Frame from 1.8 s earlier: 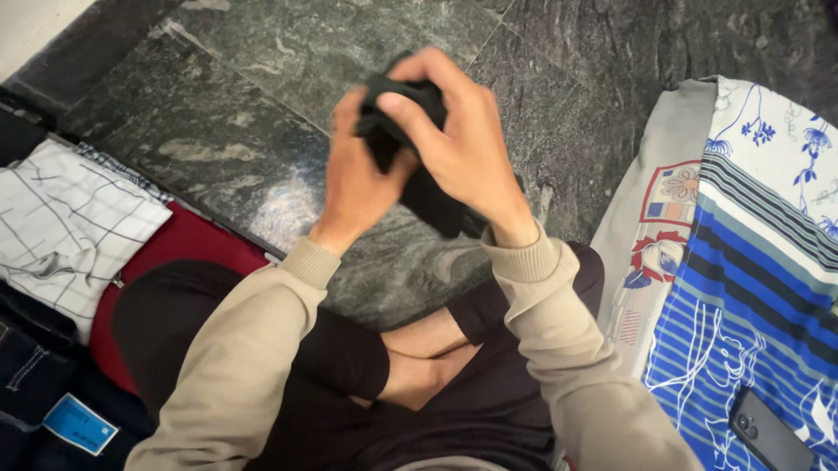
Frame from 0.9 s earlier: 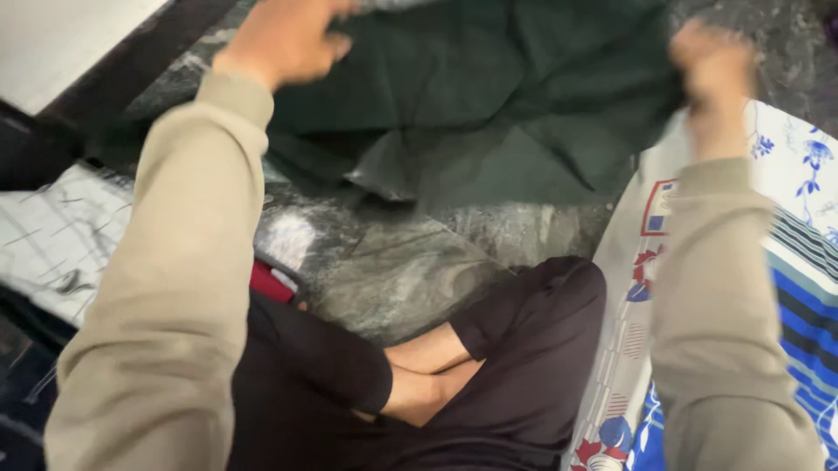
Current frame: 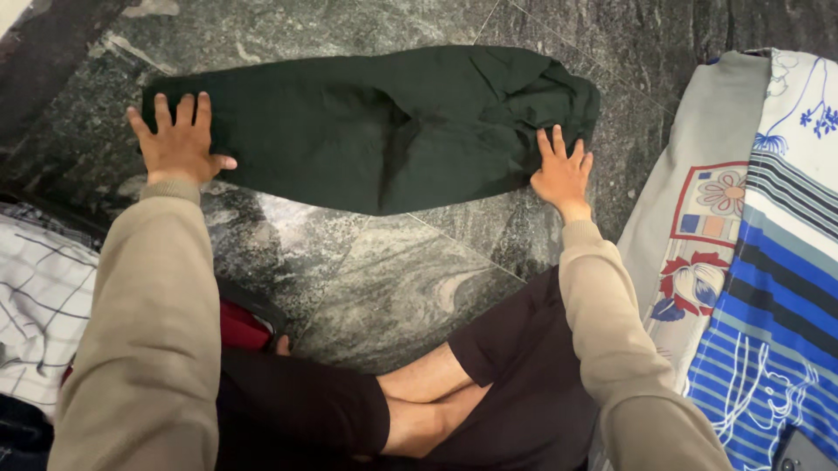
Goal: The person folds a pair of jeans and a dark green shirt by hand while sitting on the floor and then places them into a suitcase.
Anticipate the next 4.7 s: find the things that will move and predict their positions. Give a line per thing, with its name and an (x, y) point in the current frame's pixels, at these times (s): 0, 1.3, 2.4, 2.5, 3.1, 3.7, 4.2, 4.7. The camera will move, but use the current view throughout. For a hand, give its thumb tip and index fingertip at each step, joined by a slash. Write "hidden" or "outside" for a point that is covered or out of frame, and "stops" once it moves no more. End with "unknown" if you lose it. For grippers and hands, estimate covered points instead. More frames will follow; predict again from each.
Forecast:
dark green shirt: (369, 131) (382, 135) (382, 129) (393, 131) (373, 146) (348, 114) (370, 106) (363, 107)
left hand: (233, 160)/(202, 92) (407, 227)/(401, 191) (222, 180)/(205, 148) (210, 183)/(201, 161) (174, 209)/(174, 204) (165, 142)/(146, 141) (137, 125)/(134, 125) (144, 140)/(140, 137)
right hand: (541, 173)/(542, 130) (488, 271)/(468, 210) (603, 154)/(585, 148) (627, 159)/(601, 151) (591, 210)/(579, 195) (538, 96)/(556, 72) (592, 117)/(594, 116) (576, 99)/(580, 100)

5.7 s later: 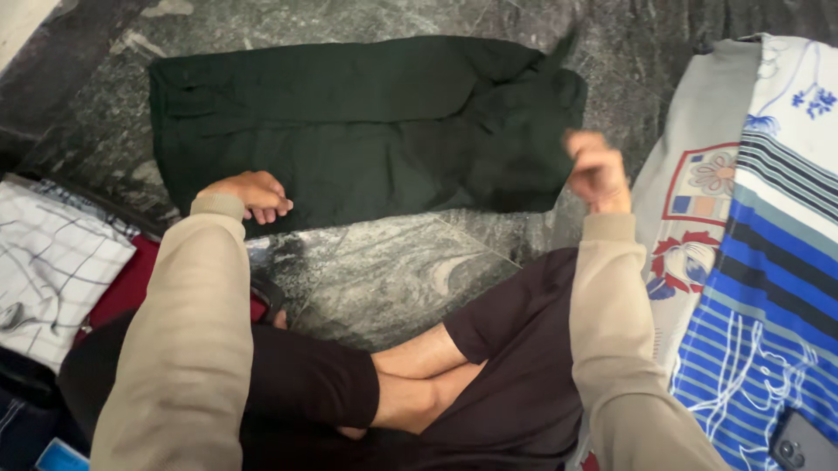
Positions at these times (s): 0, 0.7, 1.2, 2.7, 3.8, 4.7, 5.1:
dark green shirt: (369, 128) (376, 116) (385, 95) (372, 83) (377, 104) (378, 97) (377, 88)
left hand: (287, 207)/(280, 212) (325, 106)/(320, 98) (330, 7)/outside (218, 125)/(212, 112) (216, 165)/(200, 158) (216, 139)/(195, 138) (192, 142)/(170, 130)
right hand: (583, 164)/(585, 163) (472, 164)/(459, 143) (478, 157)/(468, 143) unknown

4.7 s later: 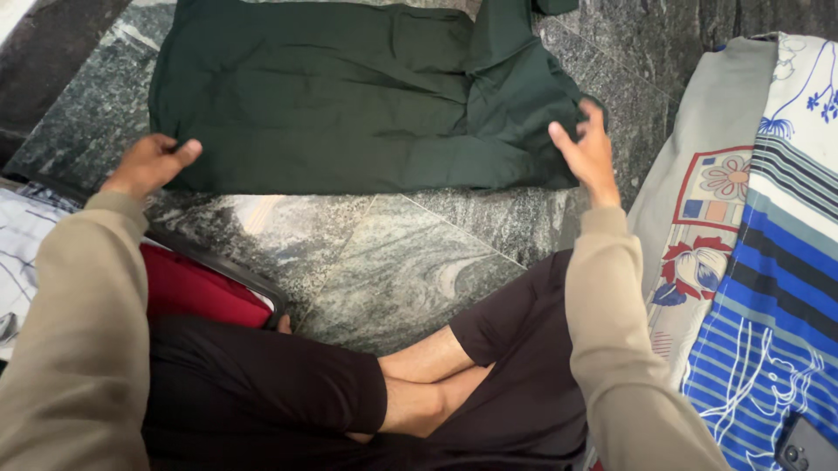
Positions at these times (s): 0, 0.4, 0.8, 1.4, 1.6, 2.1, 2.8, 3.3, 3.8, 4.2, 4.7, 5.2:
dark green shirt: (367, 99) (365, 90) (365, 85) (363, 92) (361, 90) (361, 90) (361, 90) (376, 94) (391, 98) (404, 102) (382, 107) (370, 105)
left hand: (194, 147)/(172, 146) (169, 151)/(143, 138) (183, 151)/(161, 137) (303, 183)/(306, 140) (308, 174)/(293, 135) (333, 158)/(319, 124) (407, 65)/(405, 32) unknown
right hand: (552, 133)/(583, 108) (566, 139)/(574, 127) (546, 128)/(565, 118) (482, 197)/(476, 149) (476, 164)/(482, 133) (483, 143)/(504, 105) (477, 144)/(500, 104) (472, 153)/(497, 112) (476, 151)/(499, 114) (484, 153)/(515, 118) (523, 148)/(568, 99) (538, 157)/(518, 120)

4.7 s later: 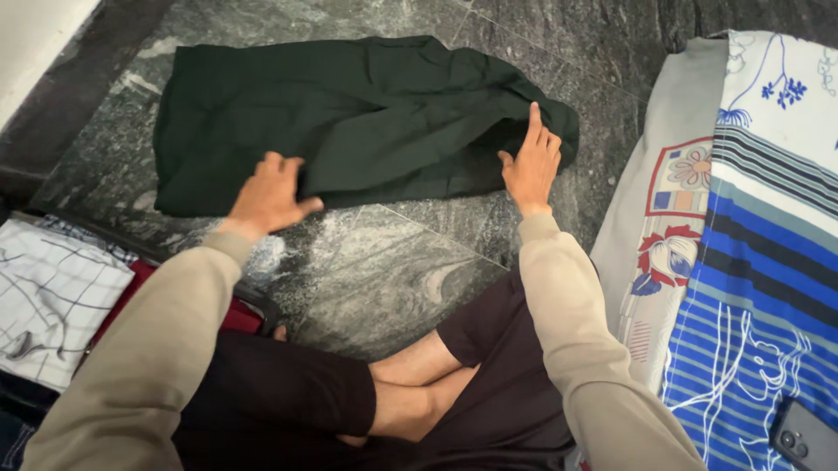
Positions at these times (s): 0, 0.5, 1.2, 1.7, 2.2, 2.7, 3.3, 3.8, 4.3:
dark green shirt: (360, 124) (351, 124) (358, 117) (361, 116) (364, 140) (374, 167) (364, 160) (365, 149) (375, 182)
left hand: (308, 201)/(298, 162) (231, 193)/(238, 136) (249, 157)/(243, 149) (235, 152)/(229, 150) (256, 195)/(223, 161) (239, 156)/(221, 133) (231, 106)/(216, 72) (185, 112)/(182, 101) (210, 188)/(214, 166)
right hand: (501, 156)/(535, 107) (515, 163)/(492, 130) (443, 159)/(442, 125) (463, 137)/(464, 121) (473, 177)/(495, 140) (505, 154)/(499, 141) (500, 79)/(505, 73) (519, 97)/(526, 91) (514, 162)/(514, 153)

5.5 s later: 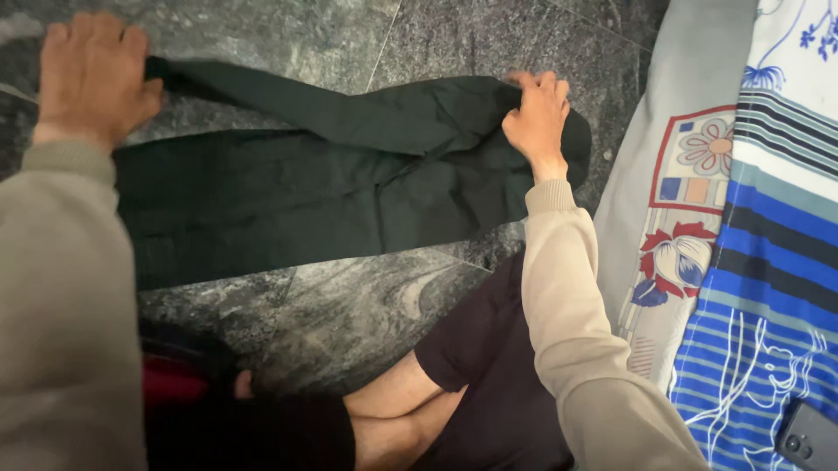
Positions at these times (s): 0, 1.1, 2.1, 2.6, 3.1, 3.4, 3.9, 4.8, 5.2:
dark green shirt: (340, 183) (307, 215) (289, 231) (188, 318) (188, 318) (158, 270) (168, 288) (150, 341) (190, 247)
left hand: (142, 83)/(126, 64) (163, 159)/(152, 158) (147, 150)/(138, 158) (277, 221)/(247, 166) (161, 190)/(109, 121) (300, 213)/(281, 154) (397, 268)/(399, 209) (397, 236)/(386, 239) (433, 274)/(425, 251)
right hand: (521, 116)/(514, 79) (488, 143)/(484, 75) (403, 198)/(403, 149) (428, 176)/(420, 138) (391, 196)/(380, 167) (488, 211)/(454, 195) (460, 228)/(446, 217) (492, 209)/(458, 199) (515, 218)/(473, 209)

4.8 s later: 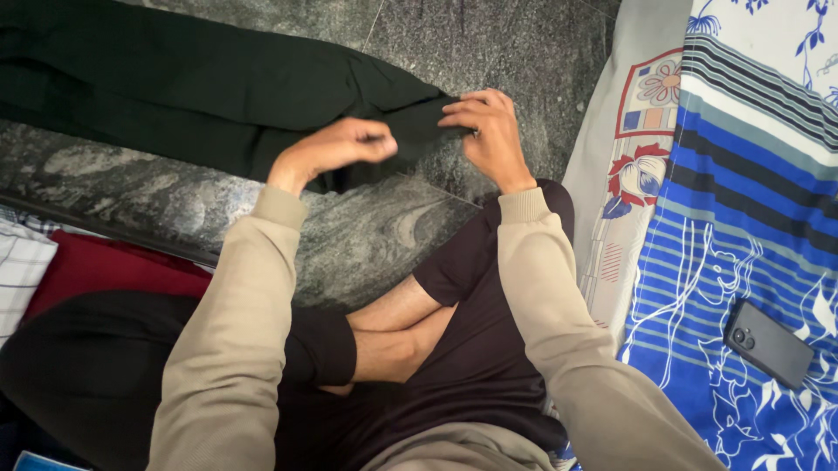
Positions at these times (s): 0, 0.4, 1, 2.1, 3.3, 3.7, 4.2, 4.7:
dark green shirt: (223, 99) (228, 102) (230, 101) (234, 102) (238, 110) stops
left hand: (394, 148)/(383, 157) (422, 203)/(415, 188) (432, 198)/(401, 213) (410, 170)/(407, 136) (319, 151)/(332, 128) (353, 119)/(353, 89) (318, 129)/(310, 95) (305, 132)/(297, 99)
right hand: (475, 140)/(446, 128) (494, 163)/(458, 155) (452, 105)/(461, 93) (455, 95)/(454, 81) (442, 101)/(455, 102) (409, 95)/(419, 64) (377, 130)/(399, 86) (344, 243)/(347, 183)

